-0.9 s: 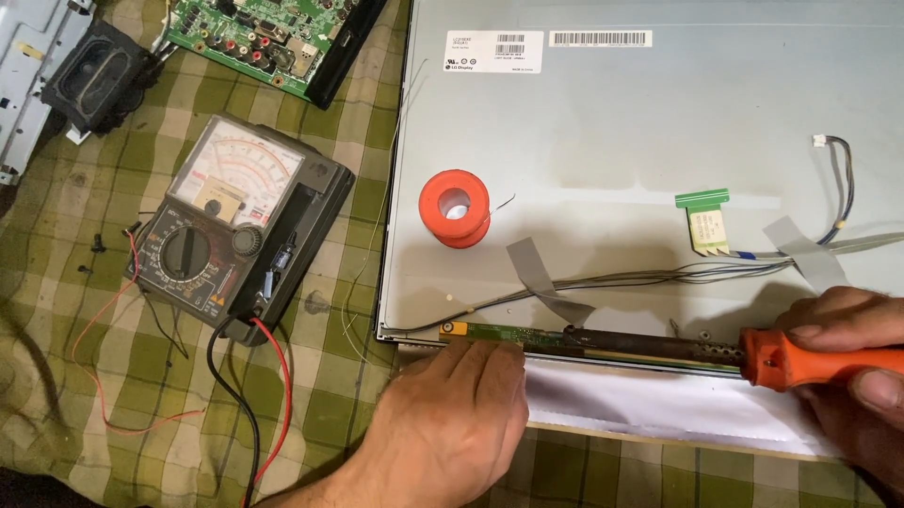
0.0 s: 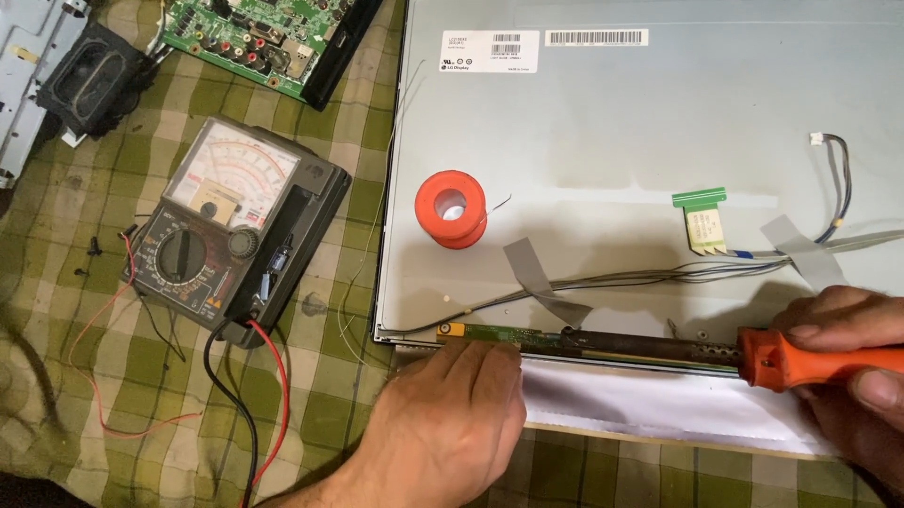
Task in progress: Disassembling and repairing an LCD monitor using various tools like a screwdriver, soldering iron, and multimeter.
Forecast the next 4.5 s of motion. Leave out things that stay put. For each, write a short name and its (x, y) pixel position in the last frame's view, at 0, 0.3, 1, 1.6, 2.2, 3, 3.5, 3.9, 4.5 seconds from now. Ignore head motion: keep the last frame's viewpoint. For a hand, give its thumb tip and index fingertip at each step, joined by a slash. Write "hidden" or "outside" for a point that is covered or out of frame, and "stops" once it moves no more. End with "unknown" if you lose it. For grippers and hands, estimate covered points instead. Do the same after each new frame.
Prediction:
left hand: (498, 371)/(500, 379) (496, 371)/(498, 383) (494, 373)/(495, 388) (507, 374)/(502, 380) (525, 368)/(512, 351) (490, 363)/(505, 363) (492, 360)/(506, 367) (491, 360)/(501, 374) (498, 360)/(502, 379)

